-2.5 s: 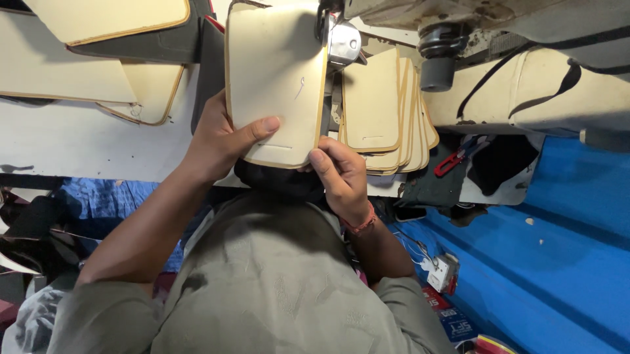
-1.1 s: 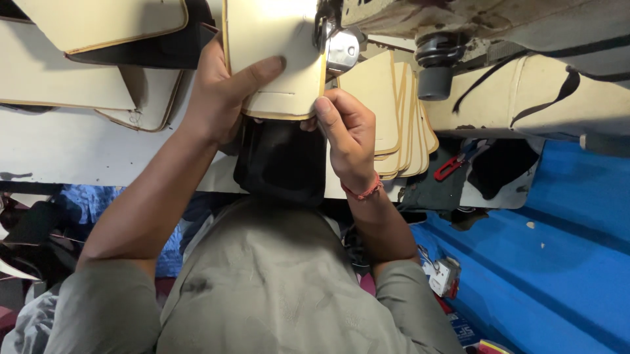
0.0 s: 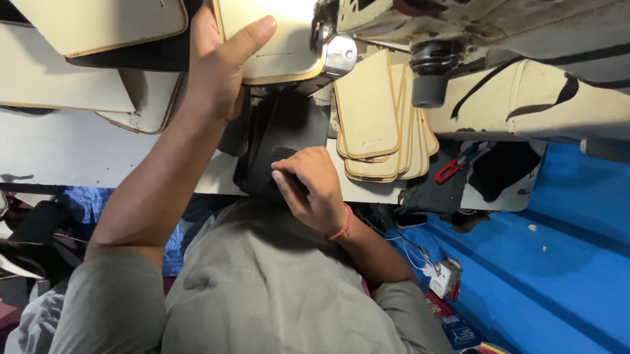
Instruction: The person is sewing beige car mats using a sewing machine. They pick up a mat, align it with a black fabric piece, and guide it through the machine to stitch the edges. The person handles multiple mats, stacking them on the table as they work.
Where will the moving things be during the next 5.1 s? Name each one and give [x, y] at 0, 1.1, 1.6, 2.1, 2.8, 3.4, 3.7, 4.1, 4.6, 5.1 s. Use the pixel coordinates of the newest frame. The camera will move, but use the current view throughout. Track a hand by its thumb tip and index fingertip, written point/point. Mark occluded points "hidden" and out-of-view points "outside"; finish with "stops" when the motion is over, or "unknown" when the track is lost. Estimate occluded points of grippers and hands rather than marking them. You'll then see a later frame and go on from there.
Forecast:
beige mat with black backing: [271, 25] [243, 69] [248, 65] [251, 42] [250, 48] [259, 74] [269, 86] [269, 78] [272, 82] [276, 90]
left hand: [266, 25]/[261, 0] [273, 91]/[268, 72] [282, 83]/[279, 71] [279, 54]/[279, 47] [267, 53]/[289, 62] [281, 79]/[322, 119] [291, 85]/[335, 115] [314, 176]/[311, 162] [252, 75]/[226, 10] [265, 84]/[259, 39]
right hand: [277, 174]/[277, 168] [272, 178]/[273, 170] [275, 178]/[275, 169] [276, 175]/[276, 166] [278, 175]/[282, 167] [288, 185]/[284, 157] [285, 174]/[286, 154] [285, 186]/[283, 164] [298, 164]/[288, 149] [312, 150]/[299, 140]

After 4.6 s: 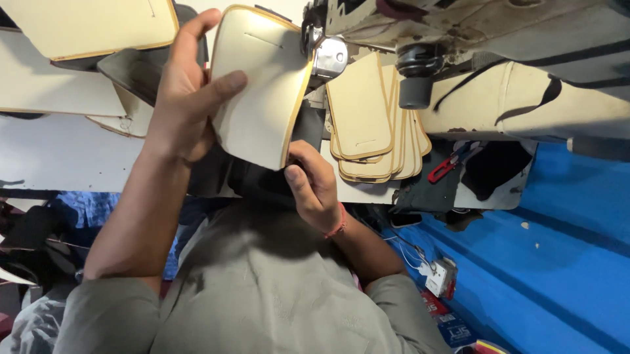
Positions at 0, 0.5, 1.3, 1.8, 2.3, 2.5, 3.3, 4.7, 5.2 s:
beige mat with black backing: [261, 87] [266, 94] [266, 81] [265, 60] [263, 42] [262, 32] [272, 40] [267, 71] [267, 71]
beige mat with black backing: [358, 105] [358, 105] [358, 105] [358, 105] [358, 105] [358, 105] [358, 105] [279, 159] [288, 182]
left hand: [241, 80]/[215, 15] [254, 89]/[249, 44] [266, 93]/[237, 44] [267, 97]/[215, 35] [266, 60]/outside [261, 42]/outside [267, 39]/outside [252, 146]/[268, 126] [271, 167]/[284, 154]
right hand: [289, 168]/[280, 152] [303, 153]/[291, 143] [311, 142]/[297, 148] [310, 122]/[299, 127] [324, 103]/[315, 102] [463, 139]/[480, 129] [397, 120]/[425, 102] [307, 180]/[326, 148] [341, 151]/[340, 133]

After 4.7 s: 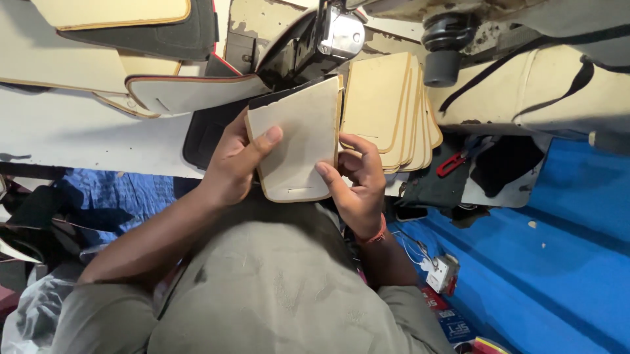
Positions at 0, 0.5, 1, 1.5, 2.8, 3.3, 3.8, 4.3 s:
beige mat with black backing: [295, 143] [306, 167] [297, 162] [292, 160] [275, 107] [285, 101] [290, 95] [284, 87]
left hand: [266, 129]/[284, 110] [285, 152]/[298, 140] [284, 150]/[290, 134] [283, 151]/[287, 142] [274, 70]/[263, 56] [280, 67]/[266, 53] [279, 60]/[269, 38] [272, 63]/[270, 43]
right hand: [321, 168]/[342, 136] [359, 139]/[358, 120] [357, 132]/[344, 130] [341, 137]/[335, 129] [331, 69]/[317, 73] [581, 137]/[621, 135] [546, 132]/[567, 122] [323, 140]/[308, 134]

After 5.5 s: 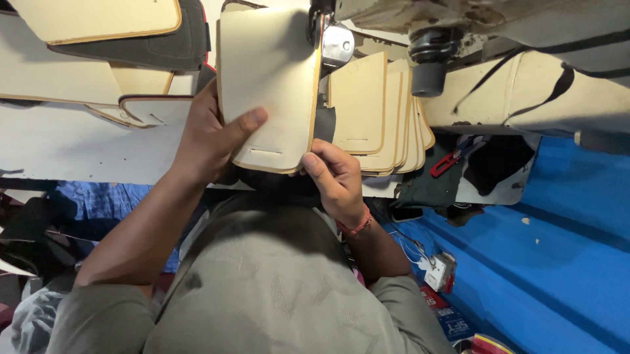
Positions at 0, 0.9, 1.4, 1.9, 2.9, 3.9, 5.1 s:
beige mat with black backing: [269, 88] [268, 62] [268, 44] [270, 29] [259, 21] [235, 59] [233, 26]
left hand: [260, 109]/[257, 77] [270, 96]/[265, 56] [271, 69]/[263, 26] [273, 46]/[266, 11] [260, 22]/[245, 5] [265, 87]/[269, 82] [270, 47]/[266, 38]
right hand: [307, 157]/[295, 154] [311, 126]/[299, 134] [315, 103]/[301, 113] [318, 98]/[303, 106] [272, 163]/[273, 158] stops

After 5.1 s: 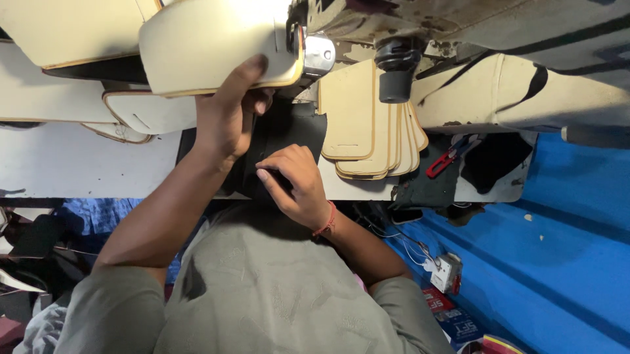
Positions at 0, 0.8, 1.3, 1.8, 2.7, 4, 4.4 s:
beige mat with black backing: [222, 44] [225, 74] [236, 82] [238, 78] [248, 96] [256, 88] [255, 82]
left hand: [256, 63]/[253, 54] [255, 81]/[283, 103] [263, 86]/[302, 121] [301, 205]/[295, 198] [234, 106]/[219, 57] [256, 120]/[227, 54] [258, 106]/[230, 40]
right hand: [262, 174]/[262, 168] [269, 182]/[270, 170] [267, 180]/[266, 147] [269, 180]/[268, 167] [283, 164]/[269, 144] [300, 144]/[280, 131] [303, 136]/[287, 138]

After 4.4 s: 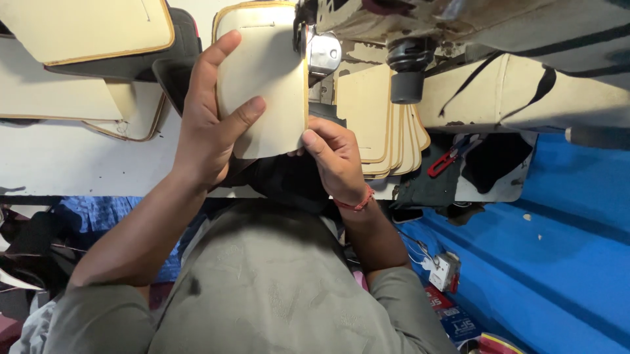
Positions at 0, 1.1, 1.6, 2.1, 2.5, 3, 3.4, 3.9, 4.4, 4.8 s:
beige mat with black backing: [262, 81] [260, 56] [260, 42] [258, 28] [251, 22] [257, 30] [247, 40] [234, 53] [222, 66] [238, 81]
black and beige mat with red edge: [173, 79] [173, 79] [173, 79] [173, 79] [173, 79] [173, 79] [267, 143] [264, 136] [213, 169] [213, 169]
left hand: [265, 104]/[238, 39] [262, 99]/[222, 30] [261, 77]/[224, 12] [259, 49]/outside [249, 38]/outside [229, 24]/outside [236, 116]/[239, 124] [253, 123]/[243, 129] [182, 52]/[173, 55] [315, 242]/[328, 235]
right hand: [309, 135]/[293, 137] [306, 110]/[295, 112] [334, 115]/[331, 107] [551, 131]/[583, 125] [526, 131]/[567, 127] [550, 133]/[568, 122] [549, 131]/[571, 121] [471, 152]/[490, 143] [440, 145]/[440, 133] [441, 149]/[441, 138]

